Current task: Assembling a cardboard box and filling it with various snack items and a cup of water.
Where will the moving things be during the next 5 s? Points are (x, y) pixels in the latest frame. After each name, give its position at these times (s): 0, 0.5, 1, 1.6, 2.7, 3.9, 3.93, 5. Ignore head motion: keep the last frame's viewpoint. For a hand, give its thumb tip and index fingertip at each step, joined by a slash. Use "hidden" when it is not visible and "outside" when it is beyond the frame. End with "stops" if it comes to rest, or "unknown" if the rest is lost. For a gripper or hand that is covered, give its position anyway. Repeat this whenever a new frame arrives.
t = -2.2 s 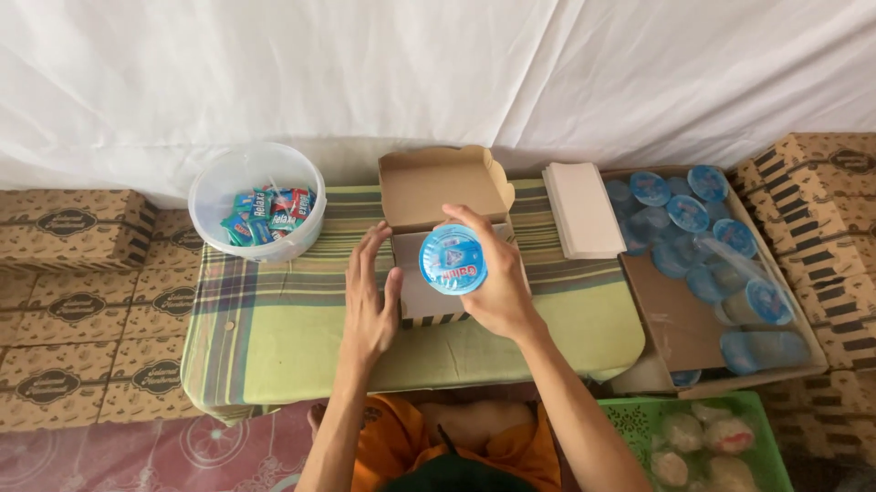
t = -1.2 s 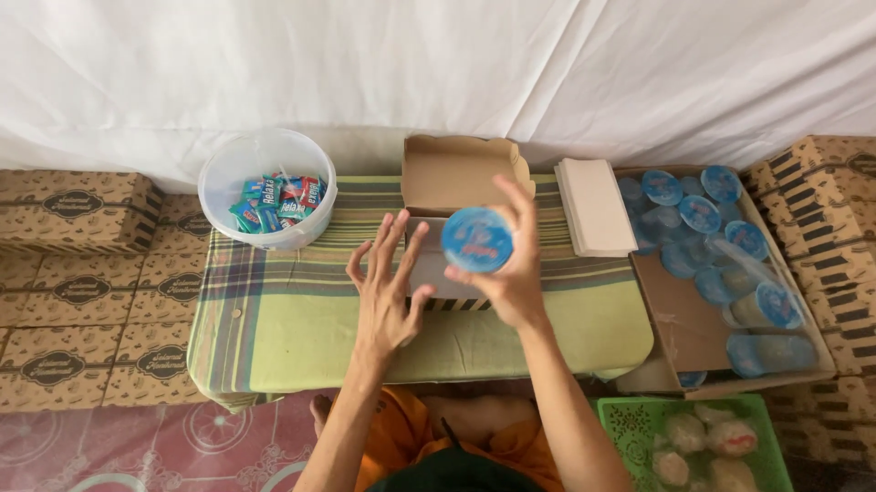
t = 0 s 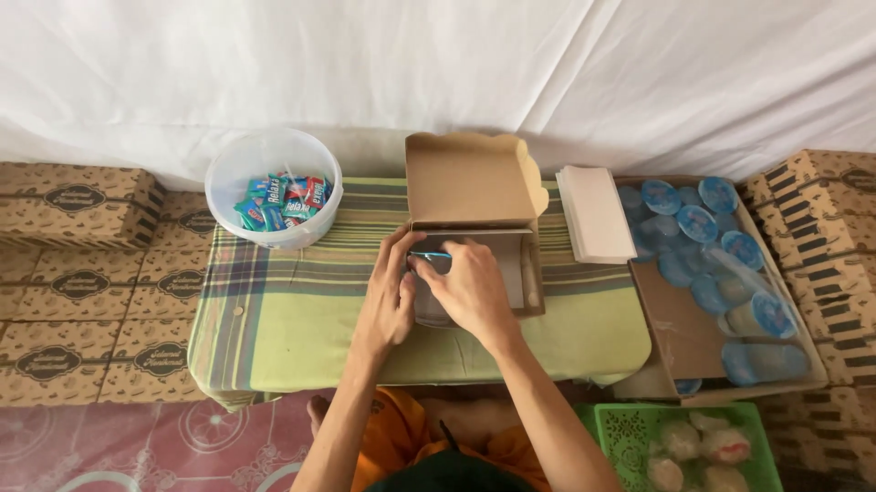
left hand: (408, 275)/(425, 232) (408, 263)/(423, 242) (415, 265)/(419, 242) (416, 266)/(423, 242) (417, 265)/(425, 240) (420, 260)/(423, 239) (419, 260)/(424, 239) (413, 263)/(423, 242)
right hand: (405, 262)/(435, 257) (445, 250)/(439, 241) (653, 238)/(649, 235) (738, 286)/(754, 230) (694, 293)/(711, 258) (691, 302)/(675, 279) (692, 300)/(676, 280) (521, 216)/(503, 203)

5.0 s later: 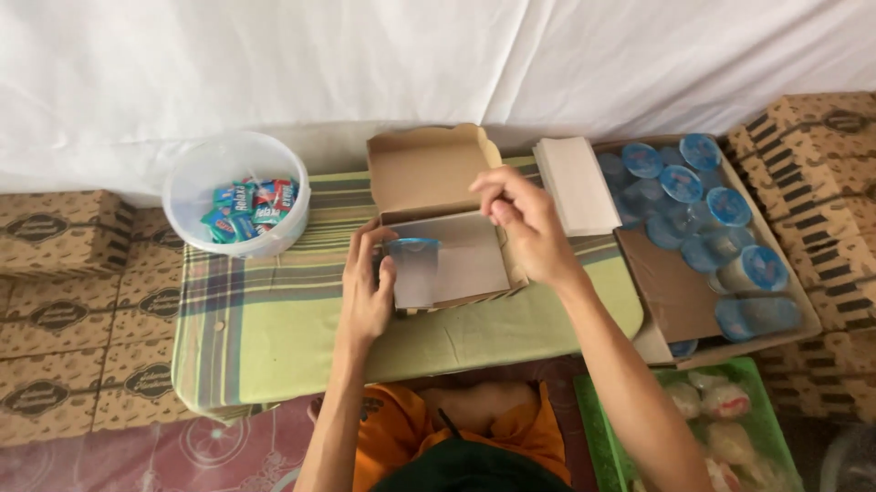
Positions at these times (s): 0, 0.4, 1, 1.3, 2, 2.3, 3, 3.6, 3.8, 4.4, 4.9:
thin clear straw: (482, 200) (415, 222) (403, 225) (403, 224) (402, 229) (402, 227) hidden hidden hidden hidden hidden
wrapped white and red cake: (725, 402) (725, 402) (725, 402) (725, 402) (725, 402) (725, 402) (725, 402) (725, 402) (725, 402) (706, 394) (612, 388)
left hand: (390, 259)/(398, 237) (383, 257)/(371, 224) (381, 254)/(370, 222) (381, 254)/(370, 223) (383, 255)/(374, 224) (383, 257)/(373, 226) (384, 255)/(392, 238) stops
right hand: (489, 199)/(470, 188) (451, 228)/(420, 226) (453, 238)/(412, 222) (453, 238)/(414, 222) (425, 221)/(414, 235) (422, 223)/(417, 237) (556, 232)/(548, 227) (736, 382)/(758, 384) (712, 417)/(741, 362) (696, 412)/(709, 376) (715, 386)/(722, 366)

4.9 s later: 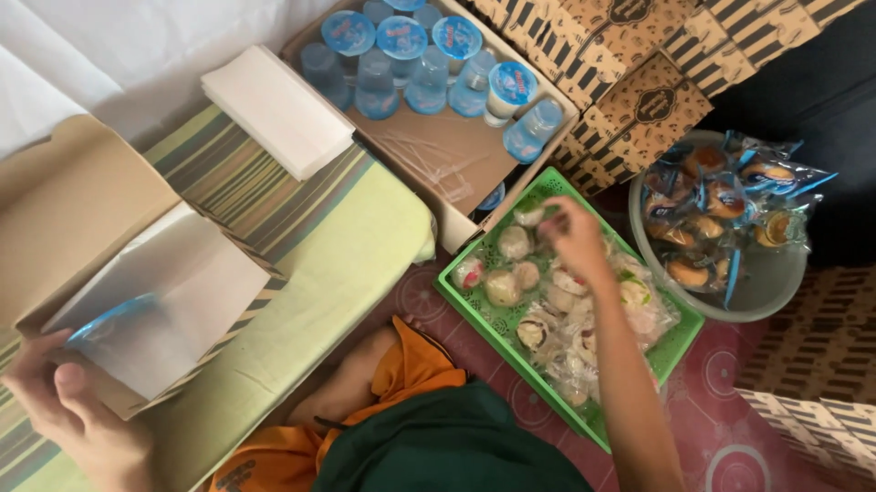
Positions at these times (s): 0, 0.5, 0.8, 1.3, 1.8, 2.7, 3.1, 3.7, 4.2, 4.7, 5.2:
wrapped white and green cake: hidden hidden (516, 241) (530, 246) (452, 243) (213, 327) (238, 312) (232, 396) (190, 376) (163, 312) (138, 340)
left hand: (63, 371)/(66, 341) (64, 372)/(65, 344) (67, 372)/(72, 341) (57, 379)/(60, 344) (265, 433)/(235, 401) (220, 372)/(96, 339) (119, 386)/(85, 357) (118, 413)/(134, 410) (91, 372)/(75, 369) (84, 390)/(93, 384) (43, 369)/(45, 377)
right hand: (545, 225)/(542, 203) (534, 224)/(563, 199) (528, 239)/(534, 250) (547, 236)/(551, 243) (475, 198)/(471, 199) (240, 328)/(239, 208) (274, 303)/(281, 256) (248, 311)/(263, 323) (228, 297)/(244, 305) (223, 228)/(221, 248) (184, 301)/(184, 267)

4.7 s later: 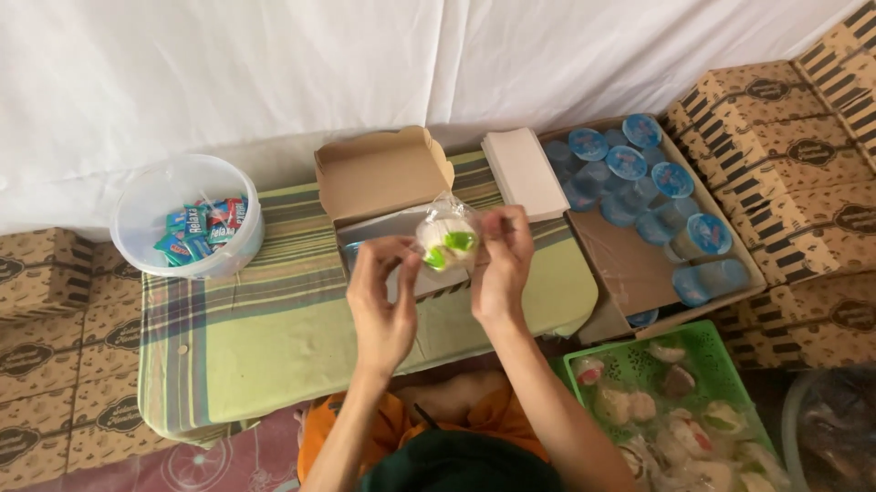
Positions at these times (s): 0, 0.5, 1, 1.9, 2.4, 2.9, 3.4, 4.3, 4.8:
wrapped white and green cake: (446, 239) (421, 249) (427, 250) (435, 234) (435, 246) (443, 255) (440, 243) (423, 239) (431, 247)
left hand: (414, 252)/(418, 252) (400, 232)/(399, 236) (378, 229)/(386, 231) (399, 253)/(373, 224) (377, 235)/(381, 226) (396, 239)/(393, 247) (392, 230)/(391, 237) (388, 214)/(384, 225) (406, 244)/(395, 225)
right hand: (499, 211)/(488, 222) (452, 241)/(459, 223) (467, 235)/(470, 204) (450, 233)/(460, 213) (461, 245)/(471, 233) (464, 247)/(477, 243) (463, 235)/(477, 231) (466, 219)/(472, 225) (469, 217)/(471, 224)

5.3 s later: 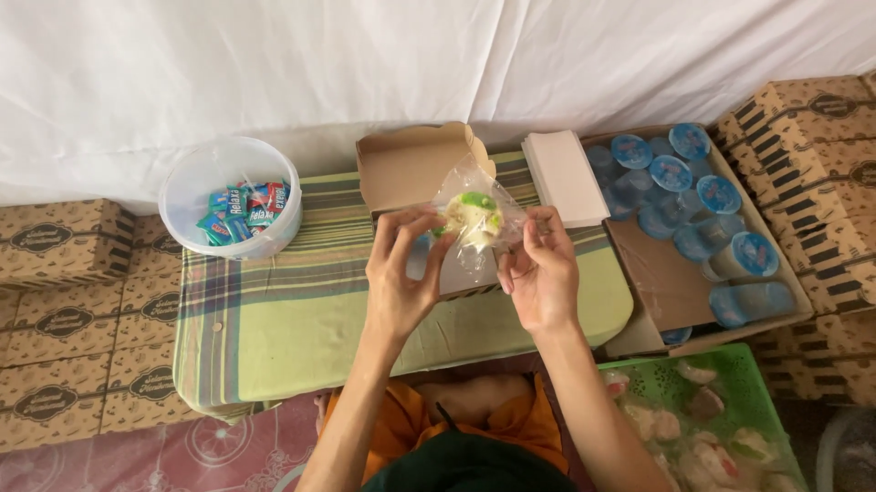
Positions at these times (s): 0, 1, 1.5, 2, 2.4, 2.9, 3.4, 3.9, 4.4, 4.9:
wrapped white and green cake: (472, 219) (476, 218) (476, 220) (482, 219) (471, 219) (464, 251) (466, 271) stops
left hand: (453, 235)/(446, 219) (463, 225)/(457, 209) (465, 225)/(470, 214) (452, 226)/(448, 208) (447, 239)/(438, 212) (439, 265)/(406, 229) (432, 259)/(433, 247) (431, 257)/(434, 256) (428, 263)/(428, 265) (431, 263)/(430, 262)
right hand: (533, 221)/(531, 220) (493, 243)/(518, 218) (491, 243)/(518, 225) (496, 241)/(520, 218) (500, 223)/(507, 201) (462, 253)/(470, 221) (485, 249)/(474, 246) (493, 246)/(485, 249) stops

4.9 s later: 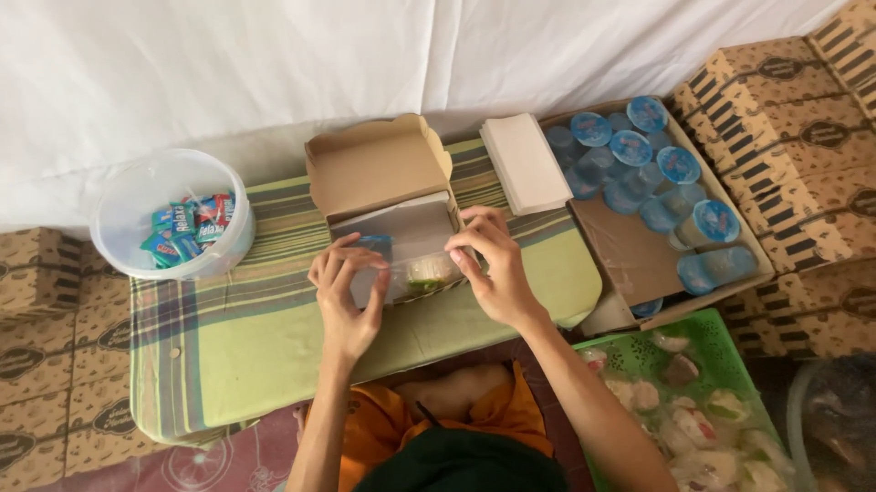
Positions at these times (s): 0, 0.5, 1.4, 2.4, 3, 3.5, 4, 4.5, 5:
blue vanilla pastry packet: hidden hidden hidden hidden hidden outside (687, 275) (546, 242) (513, 261)
right hand: (451, 248)/(446, 254) (486, 224)/(483, 226) (859, 388)/(872, 381) (821, 343)/outside (853, 408)/outside outside (672, 292)/(706, 265) (552, 233)/(557, 188) (515, 231)/(495, 211)

